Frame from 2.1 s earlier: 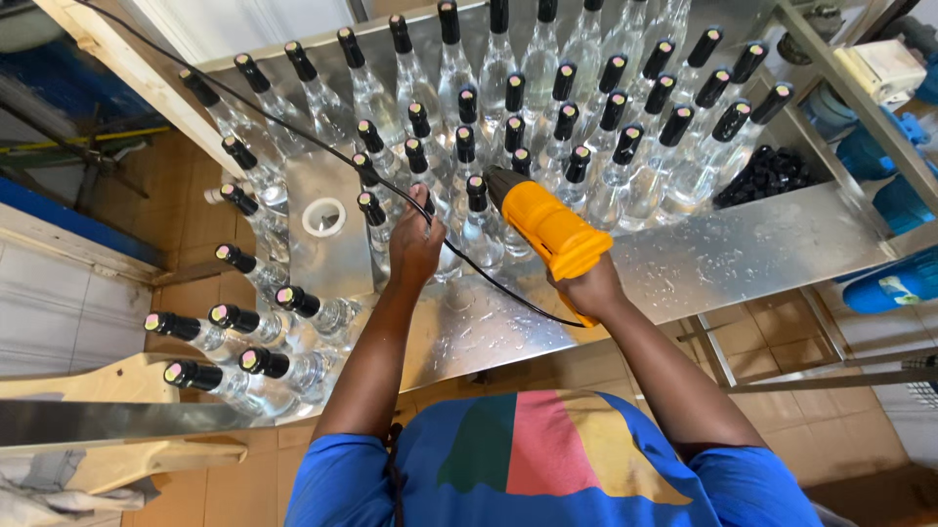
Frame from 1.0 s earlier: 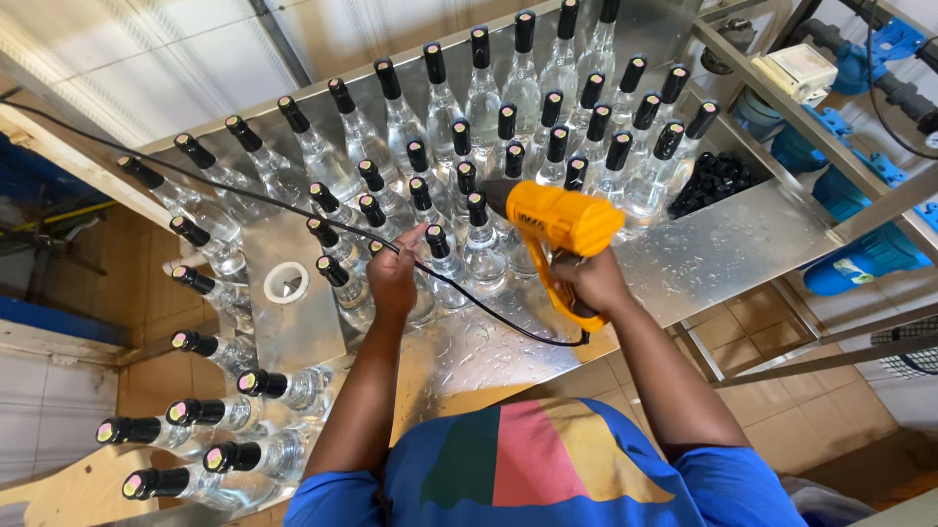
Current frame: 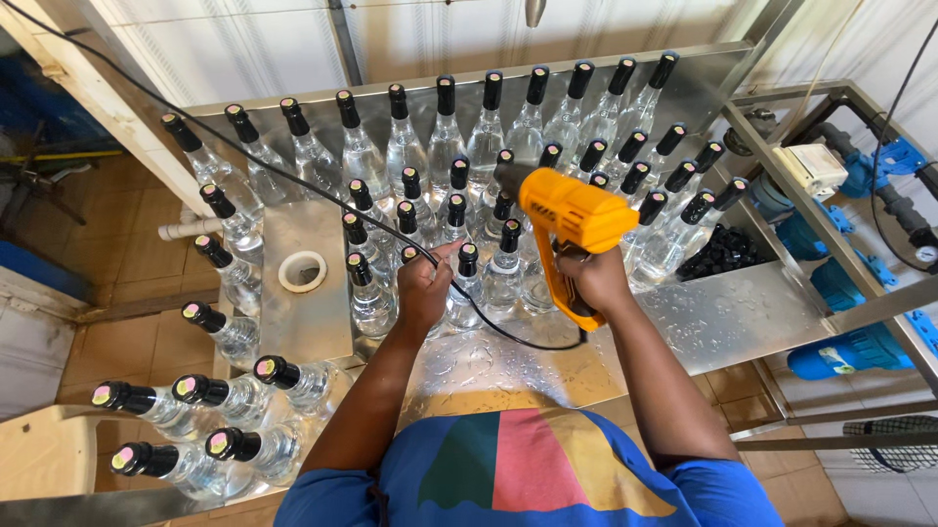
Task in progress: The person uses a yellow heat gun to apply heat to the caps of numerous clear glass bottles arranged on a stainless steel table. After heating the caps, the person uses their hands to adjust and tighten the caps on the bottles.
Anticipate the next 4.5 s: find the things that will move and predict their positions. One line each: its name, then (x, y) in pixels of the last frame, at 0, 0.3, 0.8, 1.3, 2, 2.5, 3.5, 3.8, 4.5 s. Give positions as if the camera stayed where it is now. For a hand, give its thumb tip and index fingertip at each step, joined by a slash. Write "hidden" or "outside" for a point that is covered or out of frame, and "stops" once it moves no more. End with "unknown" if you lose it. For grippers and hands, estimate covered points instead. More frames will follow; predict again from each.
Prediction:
yellow heat gun with black cord: (572, 211) (527, 224) (590, 237) (675, 330) (724, 312) (738, 284) (812, 301) (828, 271) (817, 214)
left hand: (446, 274)/(465, 261) (447, 271)/(466, 265) (449, 272)/(463, 283) (448, 267)/(472, 265) (460, 221)/(486, 224) (469, 204)/(491, 220) (467, 187)/(488, 209) (464, 193)/(485, 215) (457, 222)/(479, 241)
right hand: (561, 265)/(563, 244) (529, 274)/(532, 267) (559, 292)/(572, 270) (625, 368)/(629, 372) (670, 330)/(665, 335) (688, 299)/(682, 302) (770, 289)/(769, 290) (777, 272)/(776, 268) (748, 220)/(740, 235)

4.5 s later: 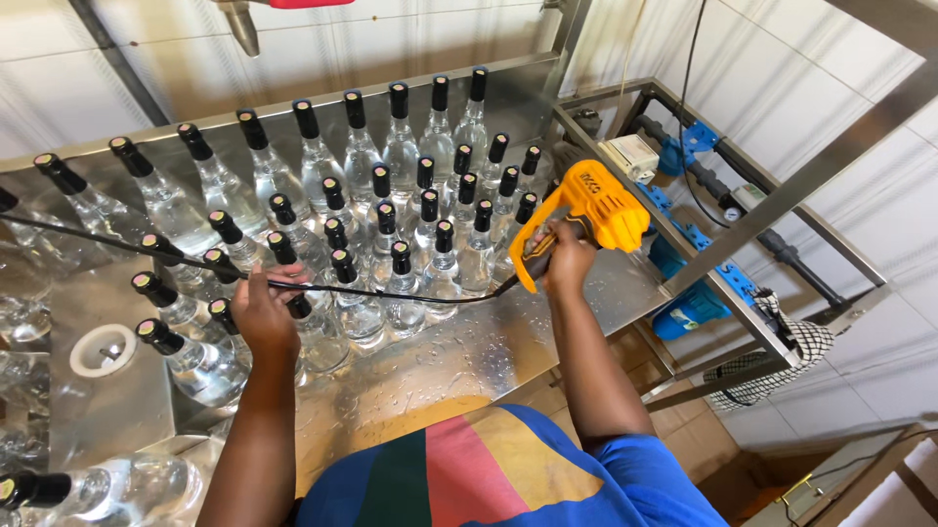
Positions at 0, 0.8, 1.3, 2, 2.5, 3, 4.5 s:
yellow heat gun with black cord: (599, 203) (546, 233) (519, 193) (535, 180) (558, 191) (566, 200) (517, 182)
left hand: (255, 266)/(287, 282) (263, 291)/(298, 308) (260, 299)/(295, 313) (257, 303)/(291, 318) (256, 300)/(291, 315) (254, 303)/(289, 319) (222, 328)/(263, 335)
right hand: (549, 217)/(546, 231) (505, 272)/(520, 253) (492, 232)/(502, 220) (504, 212)/(517, 215) (530, 223)/(533, 237) (550, 231)/(539, 234) (492, 223)/(492, 234)

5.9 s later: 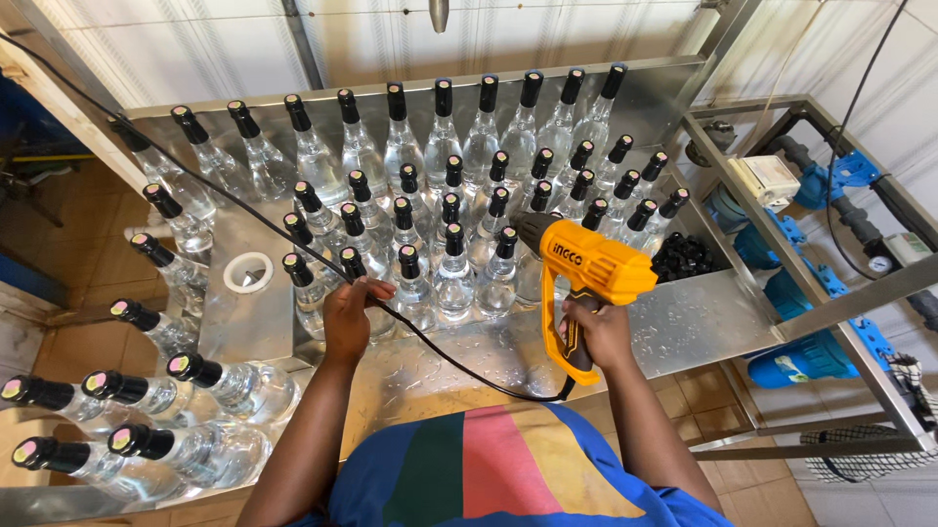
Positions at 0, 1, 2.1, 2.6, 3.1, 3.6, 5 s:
yellow heat gun with black cord: (591, 262) (577, 128) (478, 142) (582, 165) (646, 170) (694, 163) (708, 165)
left hand: (364, 282)/(390, 304) (306, 305)/(343, 321) (307, 323)/(336, 350) (348, 263)/(383, 293) (341, 249)/(377, 254) (355, 233)/(391, 232) (655, 67)/(646, 73)
right hand: (563, 308)/(568, 322) (540, 145)/(535, 157) (449, 160)/(446, 155) (551, 161)/(546, 172) (616, 163)/(611, 172) (668, 153)/(661, 161) (689, 167)/(674, 166)

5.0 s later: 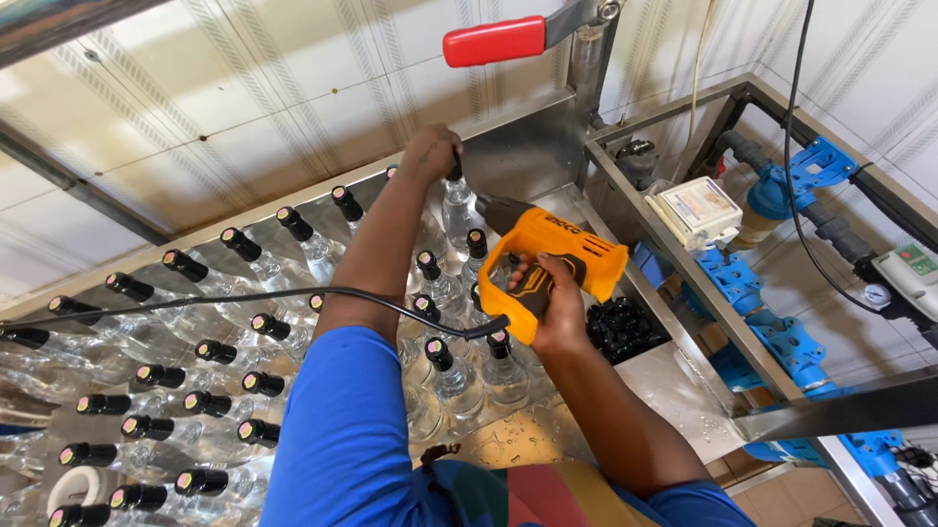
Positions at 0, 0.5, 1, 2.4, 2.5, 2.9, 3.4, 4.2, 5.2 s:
yellow heat gun with black cord: (563, 250) (555, 244) (592, 226) (548, 233) (536, 240) (512, 216) (518, 230) (460, 233) (406, 252)
left hand: (477, 133)/(474, 139) (418, 90)/(416, 125) (488, 160)/(448, 157) (411, 162)/(402, 167) (415, 163)/(412, 160) (386, 146)/(391, 157) (417, 169)/(407, 153) (344, 200)/(361, 185) (290, 218)/(302, 199)
right hand: (537, 260)/(523, 258) (524, 247)/(514, 247) (556, 226)/(547, 229) (517, 256)/(508, 251) (505, 260)/(495, 260) (485, 242)/(473, 239) (493, 249)/(483, 251) (432, 262)/(423, 261) (379, 285)/(373, 286)

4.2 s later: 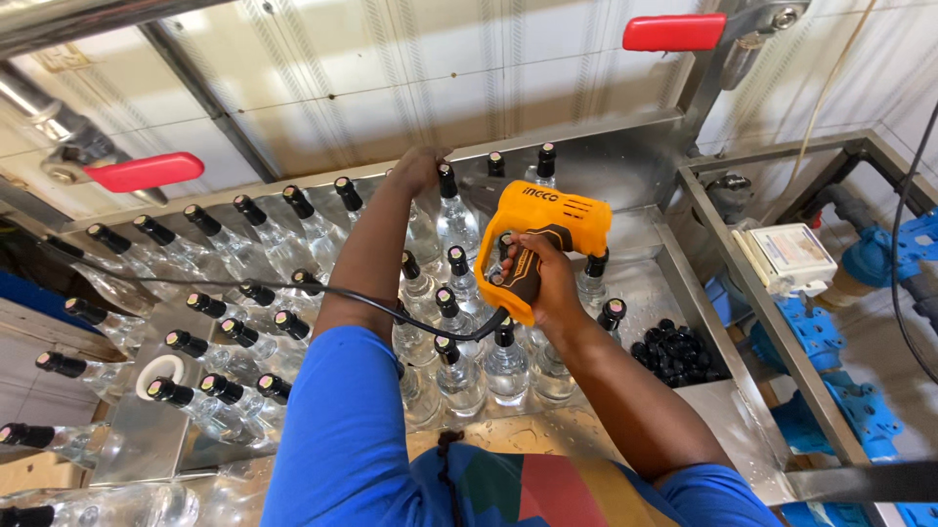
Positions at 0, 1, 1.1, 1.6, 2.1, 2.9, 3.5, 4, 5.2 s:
yellow heat gun with black cord: (550, 220) (495, 228) (492, 212) (499, 236) (553, 230) (418, 239) (448, 255) (378, 261) (409, 268)
left hand: (444, 174)/(461, 165) (394, 181)/(407, 167) (371, 162)/(390, 163) (336, 125)/(351, 110) (414, 168)/(407, 159) (334, 167)/(334, 154) (299, 185)/(284, 200) (305, 207)/(305, 195) (314, 207)/(299, 194)
right hand: (517, 241)/(508, 240) (465, 253)/(458, 253) (463, 239)/(454, 236) (473, 267)/(468, 264) (518, 261)/(513, 250) (392, 259)/(385, 259) (414, 278)/(410, 269) (349, 288)/(348, 286) (378, 306)/(378, 297)

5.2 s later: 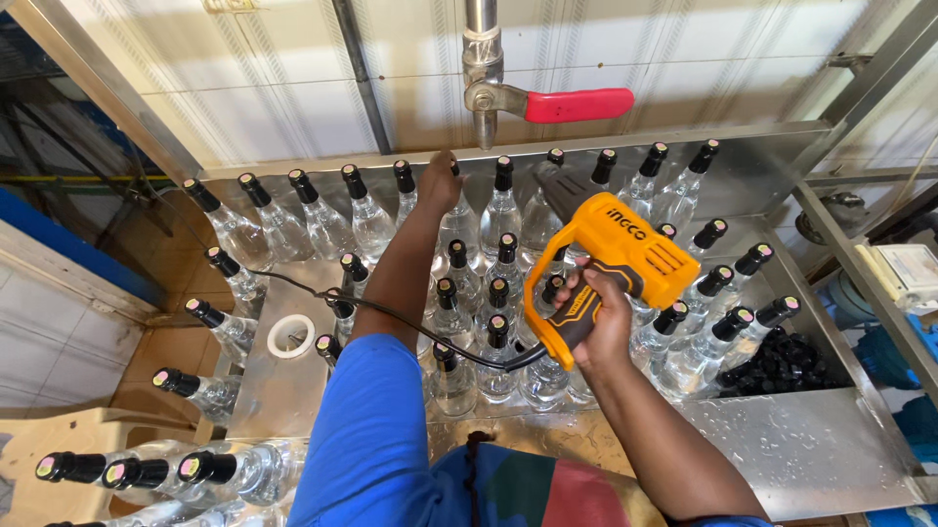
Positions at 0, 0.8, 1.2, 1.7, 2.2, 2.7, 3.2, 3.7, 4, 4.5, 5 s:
yellow heat gun with black cord: (627, 246) (534, 226) (607, 241) (691, 303) (918, 518) (864, 493) (863, 479) outside outside outside outside
left hand: (477, 178)/(464, 163) (432, 181)/(415, 163) (410, 175)/(416, 174) (431, 163)/(451, 115) (815, 317)/(776, 290) (790, 312)/(807, 320) (798, 245)/(824, 237) (778, 261)/(759, 259) (774, 265)/(769, 261) (792, 266)/(767, 268) (768, 273)/(816, 269)
right hand: (587, 280)/(580, 271) (504, 266)/(498, 260) (556, 271)/(545, 276) (625, 325)/(608, 331) (844, 487)/(828, 484) (797, 475)/(782, 465) (804, 467)/(787, 458) (932, 326)/(918, 337) outside/(935, 233) outside/(926, 316) (889, 392)/(875, 390)

